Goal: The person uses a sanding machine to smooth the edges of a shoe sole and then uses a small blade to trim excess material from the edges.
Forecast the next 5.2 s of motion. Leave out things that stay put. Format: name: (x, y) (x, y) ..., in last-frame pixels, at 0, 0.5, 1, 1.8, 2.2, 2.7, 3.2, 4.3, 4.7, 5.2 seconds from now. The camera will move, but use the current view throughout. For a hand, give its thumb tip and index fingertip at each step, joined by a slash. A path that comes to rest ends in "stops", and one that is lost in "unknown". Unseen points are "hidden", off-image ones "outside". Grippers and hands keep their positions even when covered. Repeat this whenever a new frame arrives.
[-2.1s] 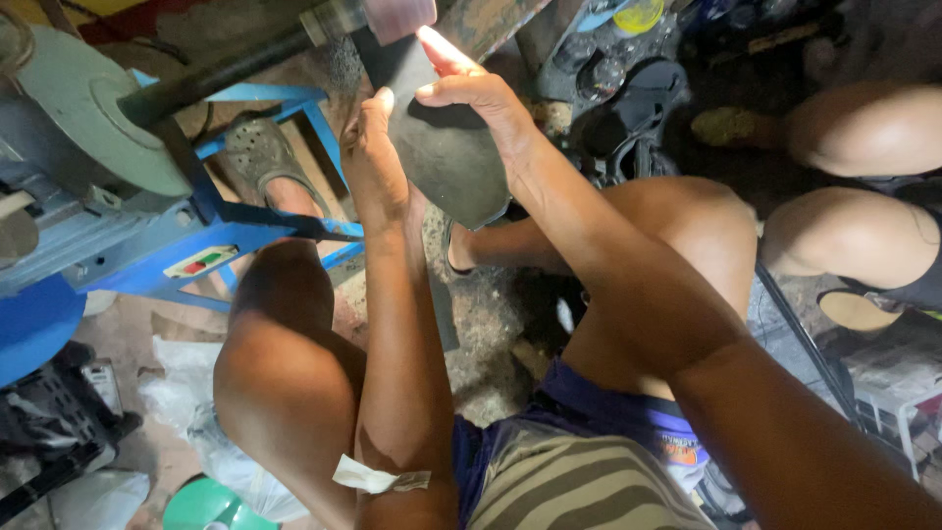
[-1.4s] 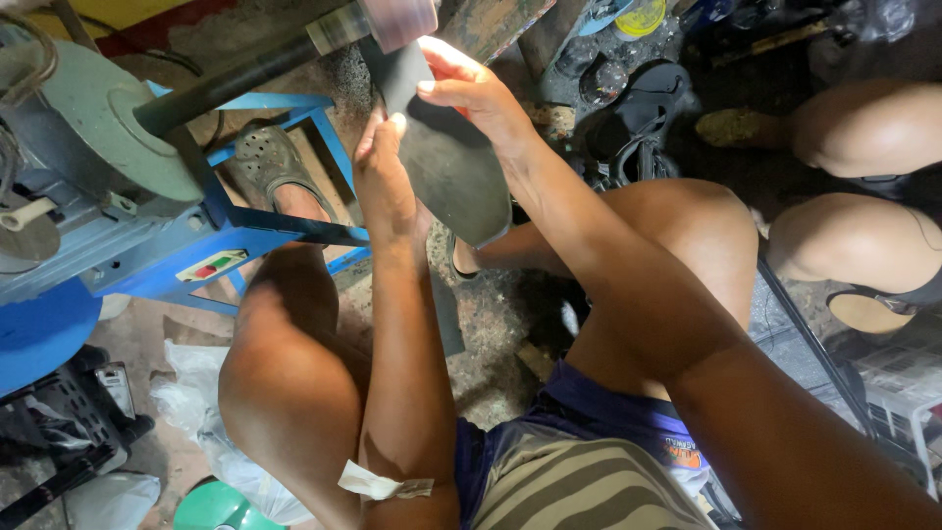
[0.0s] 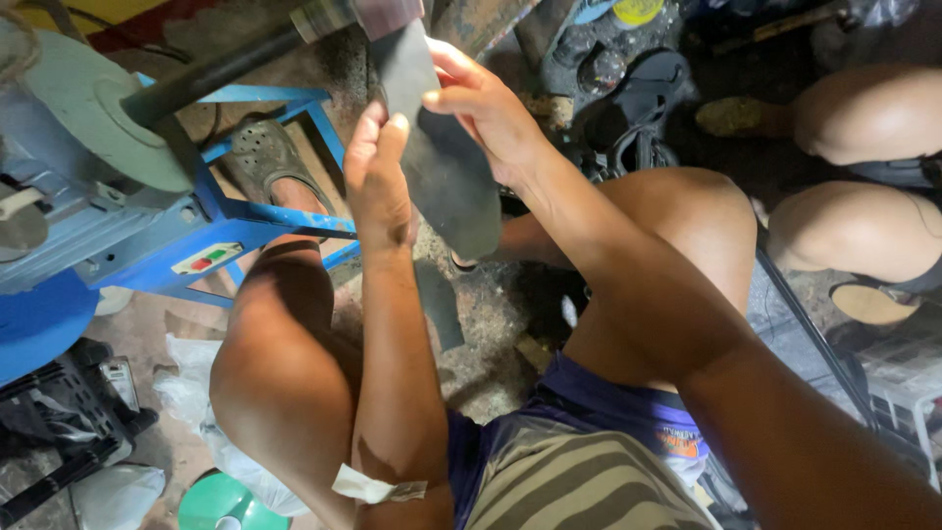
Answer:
black rubber shoe sole: (436, 147) (414, 105) (362, 55) (369, 65) (360, 61) (361, 66) (357, 68) (349, 68) stops
left hand: (395, 122)/(398, 92) (373, 129)/(401, 158) (381, 79)/(398, 86) (405, 63)/(415, 77) (398, 58)/(406, 59) (399, 61)/(406, 70) (398, 55)/(405, 58) (392, 69)/(408, 61) (389, 54)/(398, 69) (392, 58)/(403, 64)
right hand: (431, 103)/(407, 48) (426, 95)/(429, 82) (407, 103)/(412, 93) (395, 62)/(415, 72) (391, 57)/(400, 62) (390, 64)/(395, 48) (386, 59)/(387, 48) (416, 109)/(420, 87) (404, 68)/(408, 67) (392, 48)/(397, 48)

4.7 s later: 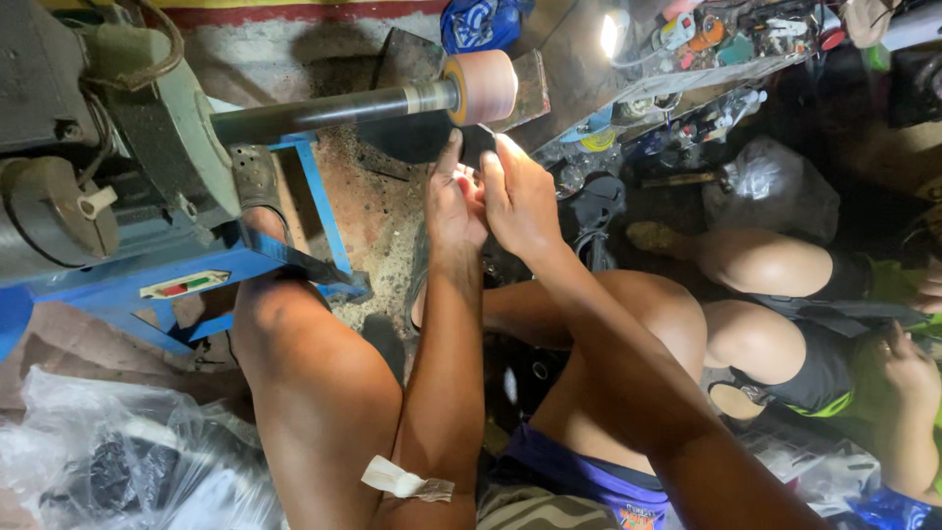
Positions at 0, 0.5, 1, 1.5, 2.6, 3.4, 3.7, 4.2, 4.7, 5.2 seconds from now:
black rubber shoe sole: (424, 138) (421, 139) (433, 135) (440, 136) (440, 145) (448, 139) (443, 141) (451, 145) (466, 150) (459, 163)
left hand: (453, 133)/(454, 146) (450, 135)/(455, 142) (466, 131)/(470, 131) (450, 141)/(471, 142) (448, 134)/(463, 136) (462, 136)/(485, 137) (449, 132)/(471, 132) (461, 140)/(482, 142) (477, 152)/(489, 147) (445, 163)/(464, 164)
right hand: (488, 153)/(485, 152) (490, 138)/(483, 136) (507, 143)/(499, 145) (484, 172)/(487, 169) (473, 140)/(473, 137) (490, 152)/(490, 135) (475, 141)/(473, 144) (489, 154)/(493, 135) (509, 169)/(508, 165) (500, 240)/(475, 204)

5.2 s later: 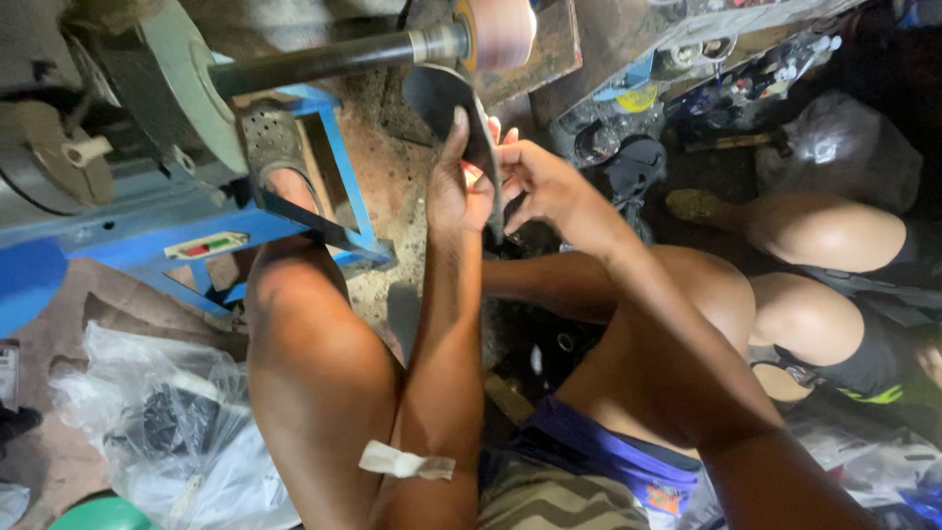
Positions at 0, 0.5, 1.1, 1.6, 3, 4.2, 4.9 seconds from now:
black rubber shoe sole: (468, 121) (483, 120) (488, 108) (499, 106) (493, 123) (503, 124) (501, 133)
left hand: (455, 122)/(478, 124) (457, 99)/(485, 110) (453, 63)/(482, 68) (460, 70)/(493, 98) (468, 98)/(494, 104) (474, 81)/(496, 84) (481, 101)/(503, 95)
right hand: (509, 205)/(483, 165) (509, 159)/(490, 169) (513, 95)/(497, 121) (521, 109)/(509, 134) (507, 137)/(492, 172) (517, 134)/(503, 161) (506, 151)/(497, 139)

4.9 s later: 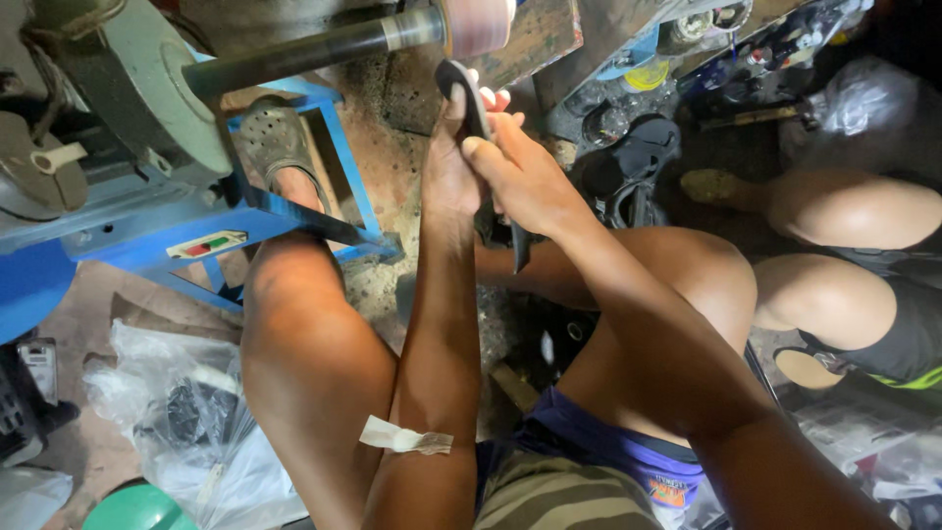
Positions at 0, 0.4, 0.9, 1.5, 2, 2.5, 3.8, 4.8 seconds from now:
black rubber shoe sole: (475, 130) (477, 103) (479, 95) (480, 120) (487, 134) (487, 149) (489, 164) (479, 164)
left hand: (453, 97)/(478, 90) (447, 69)/(478, 73) (446, 56)/(480, 58) (448, 71)/(475, 77) (462, 81)/(481, 78) (466, 107)/(490, 101) (462, 79)/(496, 78) (474, 90)/(480, 101)
right hand: (477, 148)/(470, 135) (463, 122)/(469, 128) (466, 110)/(465, 123) (471, 140)/(464, 122) (483, 162)/(470, 125) (469, 169)/(476, 147) (486, 113)/(502, 122) (477, 89)/(494, 109)

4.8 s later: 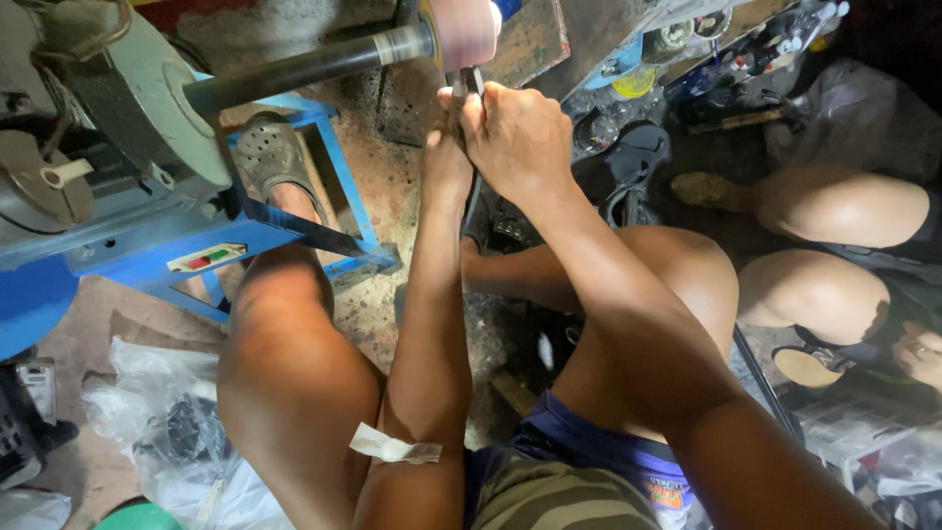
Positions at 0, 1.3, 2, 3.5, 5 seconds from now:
black rubber shoe sole: (473, 169) (475, 168) (471, 159) (472, 162) (426, 133)
left hand: (466, 96)/(473, 107) (456, 76)/(485, 93) (455, 87)/(471, 94) (465, 93)/(474, 82) (442, 116)/(456, 107)
right hand: (468, 95)/(486, 114) (473, 91)/(489, 115) (466, 104)/(475, 106) (479, 113)/(477, 95) (459, 89)/(468, 68)

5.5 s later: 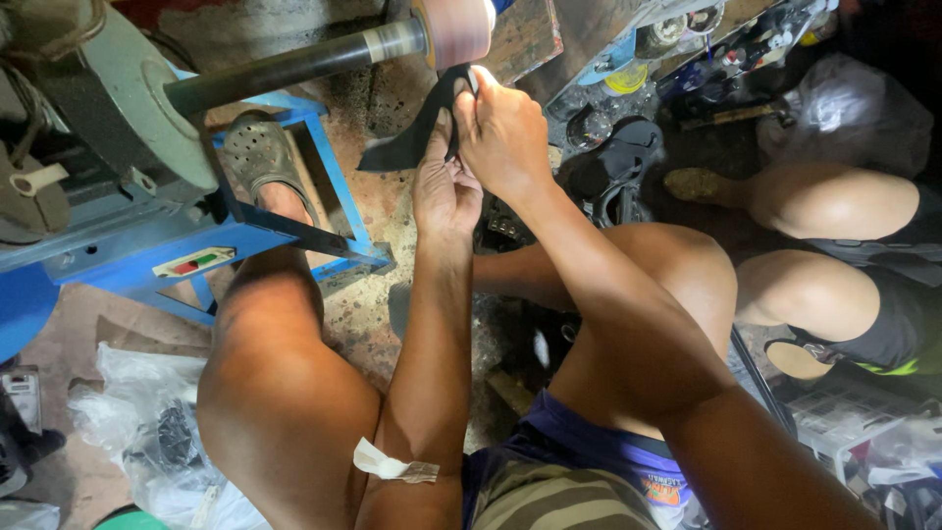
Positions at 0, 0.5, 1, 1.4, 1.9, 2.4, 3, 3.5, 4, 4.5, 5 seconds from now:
black rubber shoe sole: (422, 127) (428, 116) (421, 110) (414, 111) (413, 107) (400, 111) (407, 106) (413, 99) (409, 101) (404, 84) (414, 99)
left hand: (437, 119)/(452, 106) (450, 118)/(457, 107) (443, 117)/(460, 107) (440, 101)/(456, 91) (449, 99)/(465, 93) (444, 113)/(453, 105) (441, 100)/(459, 96) (459, 100)/(469, 105) (434, 100)/(449, 96) (433, 84)/(449, 83) (443, 99)/(462, 96)
right hand: (462, 92)/(469, 76) (480, 88)/(478, 80) (463, 106)/(463, 90) (462, 89)/(465, 76) (469, 87)/(466, 85) (464, 106)/(452, 87) (465, 90)/(462, 76) (477, 96)/(471, 69) (459, 112)/(461, 102) (452, 90)/(455, 71) (465, 104)/(468, 85)

